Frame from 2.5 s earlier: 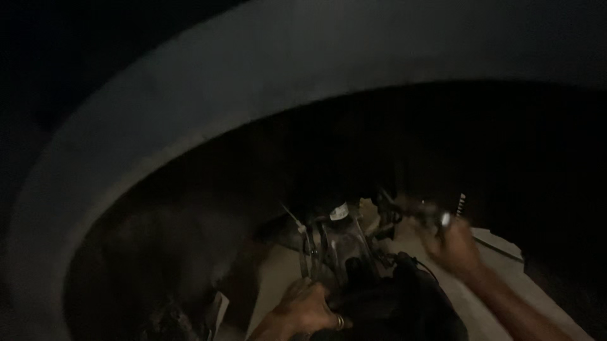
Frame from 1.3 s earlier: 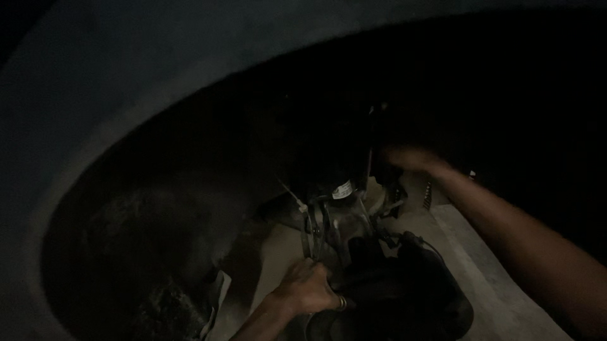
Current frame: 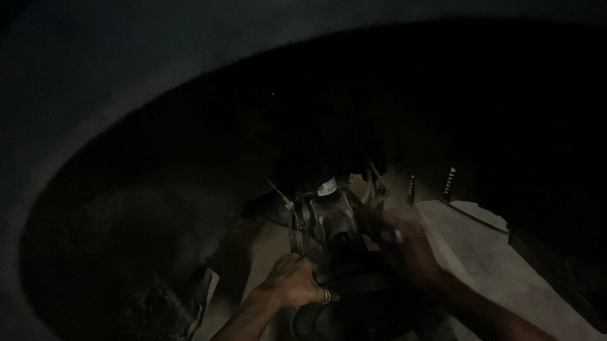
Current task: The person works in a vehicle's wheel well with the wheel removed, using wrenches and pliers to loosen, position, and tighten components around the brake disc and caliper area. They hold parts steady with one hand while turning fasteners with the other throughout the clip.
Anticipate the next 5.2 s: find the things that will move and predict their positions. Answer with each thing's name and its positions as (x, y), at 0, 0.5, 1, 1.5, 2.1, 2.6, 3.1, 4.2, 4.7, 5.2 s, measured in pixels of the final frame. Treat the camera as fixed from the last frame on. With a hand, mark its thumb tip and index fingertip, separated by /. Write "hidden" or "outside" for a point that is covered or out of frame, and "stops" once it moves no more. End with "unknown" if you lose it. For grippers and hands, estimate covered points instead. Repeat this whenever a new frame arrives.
ratchet wrench with dark grip and chrome end: (372, 219) (373, 226) (398, 166) (386, 155) (370, 147) (360, 147) (365, 179) (407, 171) (377, 159) (365, 156)
right hand: (374, 232)/(368, 212) (380, 235)/(372, 218) (399, 145)/(406, 152) (394, 148)/(402, 155) (378, 148)/(383, 152) (364, 147)/(371, 151) (361, 181)/(362, 184) (423, 161)/(424, 167) (382, 155)/(391, 170) (373, 155)/(383, 155)

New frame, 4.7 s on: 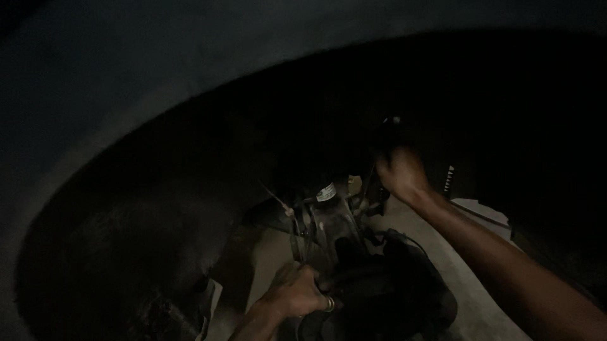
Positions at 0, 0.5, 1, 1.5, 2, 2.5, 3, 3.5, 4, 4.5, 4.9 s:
ratchet wrench with dark grip and chrome end: (374, 161) (362, 158) (351, 145) (361, 182) (381, 232) (383, 227) (386, 226) (390, 229) (401, 187) (361, 158) (356, 147)
left hand: (333, 308)/(309, 304) (334, 310)/(310, 306) (331, 308)/(310, 300) (335, 309)/(308, 302) (335, 307)/(306, 306) (342, 302)/(313, 267) (349, 301)/(325, 256) (345, 306)/(315, 258) (340, 308)/(301, 249) stops
right hand: (379, 157)/(389, 171) (370, 157)/(380, 156) (355, 149)/(361, 154) (358, 180)/(359, 182) (385, 254)/(377, 225) (385, 247)/(375, 224) (390, 242)/(389, 227) (392, 244)/(388, 230) (404, 185)/(413, 196) (369, 158)/(376, 160) (366, 155)/(369, 153)

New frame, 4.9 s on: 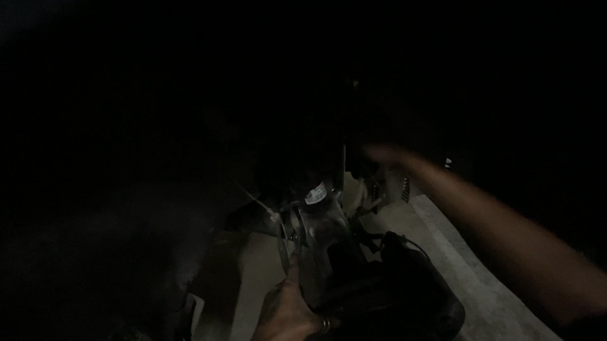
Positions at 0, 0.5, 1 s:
ratchet wrench with dark grip and chrome end: (345, 140) (342, 144) (383, 210)
right hand: (356, 148)/(360, 147) (347, 149)/(353, 153) (379, 222)/(368, 205)

